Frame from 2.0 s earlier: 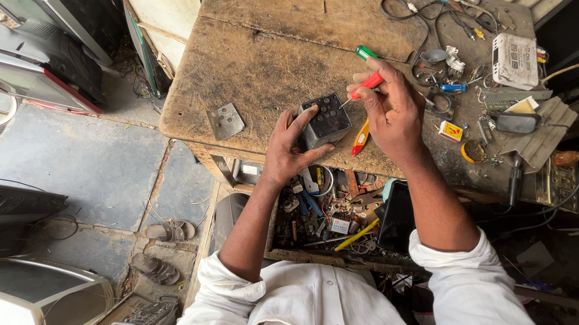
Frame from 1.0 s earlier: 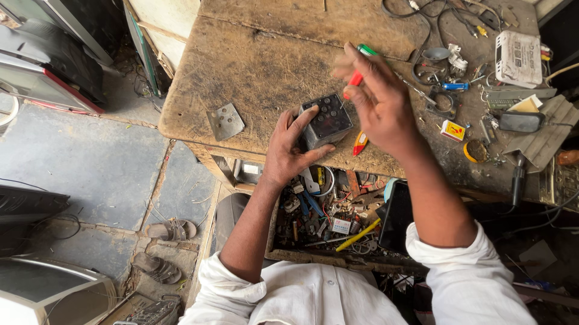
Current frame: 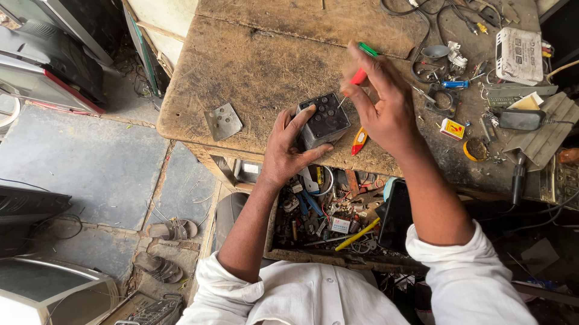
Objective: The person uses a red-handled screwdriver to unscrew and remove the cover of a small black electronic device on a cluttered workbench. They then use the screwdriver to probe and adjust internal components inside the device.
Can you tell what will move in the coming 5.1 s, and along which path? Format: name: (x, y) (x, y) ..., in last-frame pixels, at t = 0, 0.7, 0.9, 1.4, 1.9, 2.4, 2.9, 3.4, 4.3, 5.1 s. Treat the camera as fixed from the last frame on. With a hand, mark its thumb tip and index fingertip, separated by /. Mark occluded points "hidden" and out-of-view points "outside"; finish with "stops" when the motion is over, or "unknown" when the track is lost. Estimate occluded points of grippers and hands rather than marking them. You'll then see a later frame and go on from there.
red-handled screwdriver: (356, 81) (354, 89) (353, 84) (351, 81) (343, 91) (433, 110) (414, 126) (418, 122) (336, 136) (334, 133)
right hand: (341, 84)/(350, 47) (335, 94)/(342, 62) (340, 88)/(343, 51) (340, 88)/(346, 50) (333, 94)/(337, 67) (418, 106)/(420, 105) (408, 125)/(406, 120) (411, 124)/(413, 116) (332, 137)/(327, 125) (330, 137)/(327, 130)

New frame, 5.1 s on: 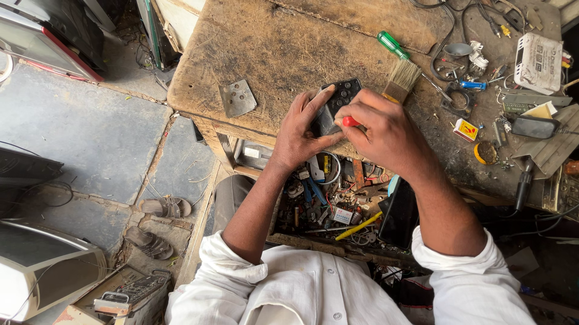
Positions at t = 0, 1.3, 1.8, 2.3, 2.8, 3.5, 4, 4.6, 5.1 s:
small black cube speaker: (336, 103) (330, 105) (338, 107) (336, 107) (334, 107) (332, 116) (329, 117) (327, 117) (321, 120)
red-handled screwdriver: (349, 122) (341, 114) (367, 99) (363, 102) (360, 102) (352, 96) (351, 98) (350, 103) (342, 99)
left hand: (339, 139)/(329, 87) (337, 139)/(327, 88) (343, 141)/(329, 88) (343, 140)/(328, 87) (342, 141)/(329, 87) (342, 140)/(325, 89) (342, 139)/(328, 91) (341, 141)/(325, 90) (333, 141)/(315, 92)
right hand: (344, 125)/(343, 117) (336, 120)/(346, 115) (358, 107)/(360, 91) (360, 107)/(372, 74) (354, 107)/(364, 76) (343, 105)/(348, 72) (344, 110)/(348, 78) (330, 111)/(341, 72) (331, 114)/(339, 75)

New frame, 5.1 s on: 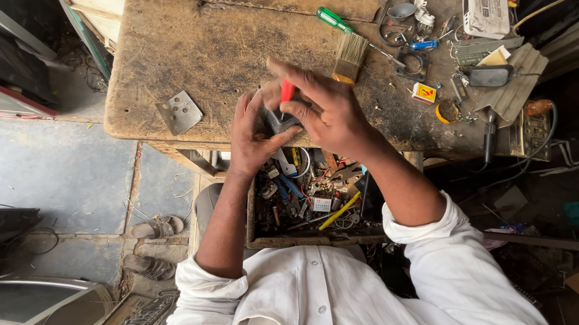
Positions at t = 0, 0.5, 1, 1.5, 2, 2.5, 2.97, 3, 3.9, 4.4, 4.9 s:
small black cube speaker: (280, 114) (282, 109) (283, 104) (283, 103) (287, 108) (285, 98) (282, 99) (283, 100) (294, 96) (286, 104) (284, 106)
red-handled screwdriver: (287, 92) (291, 95) (295, 99) (296, 99) (295, 96) (411, 77) (389, 98) (388, 98) (361, 76) (285, 79) (285, 87)
left hand: (297, 132)/(265, 87) (302, 131)/(273, 84) (305, 131)/(275, 83) (304, 129)/(275, 81) (304, 128)/(272, 79) (299, 130)/(250, 74) (297, 131)/(250, 77) (297, 132)/(250, 77) (306, 128)/(263, 76) stops
right hand: (280, 110)/(275, 69) (281, 108)/(275, 73) (283, 110)/(280, 80) (283, 111)/(281, 77) (291, 105)/(284, 68) (399, 73)/(399, 70) (377, 98)/(378, 91) (376, 98)/(377, 92) (346, 75)/(349, 72) (280, 84)/(277, 75) (279, 88)/(275, 81)

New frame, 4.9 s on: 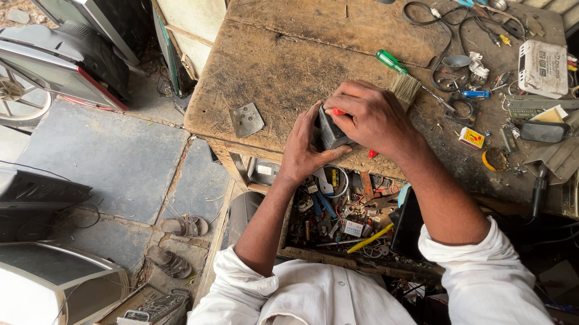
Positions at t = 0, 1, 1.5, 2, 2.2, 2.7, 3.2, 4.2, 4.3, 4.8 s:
red-handled screwdriver: (337, 112) (329, 102) (346, 79) (347, 85) (346, 85) (341, 85) (341, 84) (338, 89) (335, 80) (336, 90)
right hand: (331, 112)/(329, 105) (324, 106)/(334, 102) (341, 82)/(343, 74) (347, 87)/(350, 63) (346, 89)/(349, 66) (337, 86)/(337, 57) (333, 86)/(335, 54) (319, 92)/(323, 61) (322, 90)/(330, 53) (317, 93)/(323, 63)

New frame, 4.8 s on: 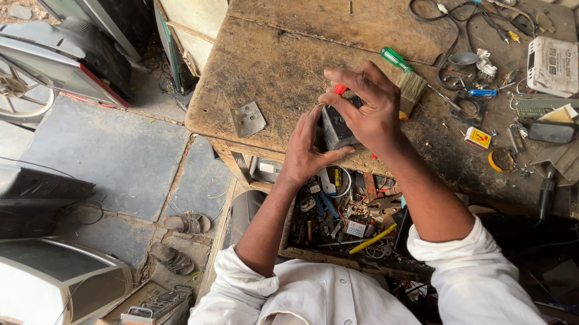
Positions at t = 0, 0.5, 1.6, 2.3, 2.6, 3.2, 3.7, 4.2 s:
small black cube speaker: (338, 125) (339, 126) (340, 117) (339, 124) (340, 127) (341, 130) (319, 124) (287, 120)
red-handled screwdriver: (339, 89) (341, 84) (445, 110) (464, 122) (461, 122) (458, 123) (480, 128) (428, 135)
left hand: (352, 153)/(324, 102) (352, 153)/(323, 101) (356, 144)/(322, 87) (321, 104)/(341, 111) (323, 106)/(343, 113) (323, 112)/(343, 121) (296, 108)/(318, 108) (269, 109)/(282, 109)
right hand: (320, 92)/(327, 62) (323, 91)/(328, 56) (434, 85)/(461, 55) (459, 100)/(483, 80) (456, 102)/(479, 81) (453, 101)/(474, 80) (480, 107)/(505, 91) (418, 109)/(434, 97)

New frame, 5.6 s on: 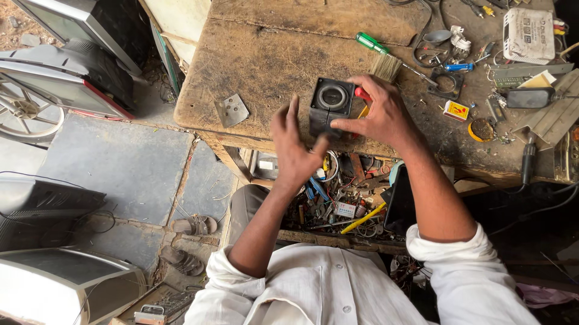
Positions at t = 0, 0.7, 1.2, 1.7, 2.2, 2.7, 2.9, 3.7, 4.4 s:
small black cube speaker: (331, 107) (335, 110) (328, 112) (332, 113) (339, 115) (344, 113) (344, 113) (342, 113) (348, 112)
red-handled screwdriver: (362, 94) (366, 114) (488, 80) (456, 81) (447, 101) (405, 95) (406, 95) (370, 99) (366, 101)
square speaker cover with round hole: (446, 84) (446, 84) (446, 84) (442, 77) (434, 73) (386, 87) (387, 87) (339, 101) (334, 104)
left hand: (326, 130)/(294, 99) (350, 128)/(318, 100) (347, 132)/(319, 98) (350, 135)/(321, 96) (353, 138)/(319, 99) (359, 136)/(327, 101) (360, 136)/(328, 99) (354, 133)/(327, 95) (359, 132)/(330, 92)
right hand: (327, 125)/(346, 82) (339, 129)/(363, 92) (457, 81)/(477, 67) (414, 84)/(467, 51) (474, 74)/(442, 61) (434, 98)/(401, 73) (431, 100)/(398, 75) (350, 130)/(361, 81) (348, 131)/(359, 85)

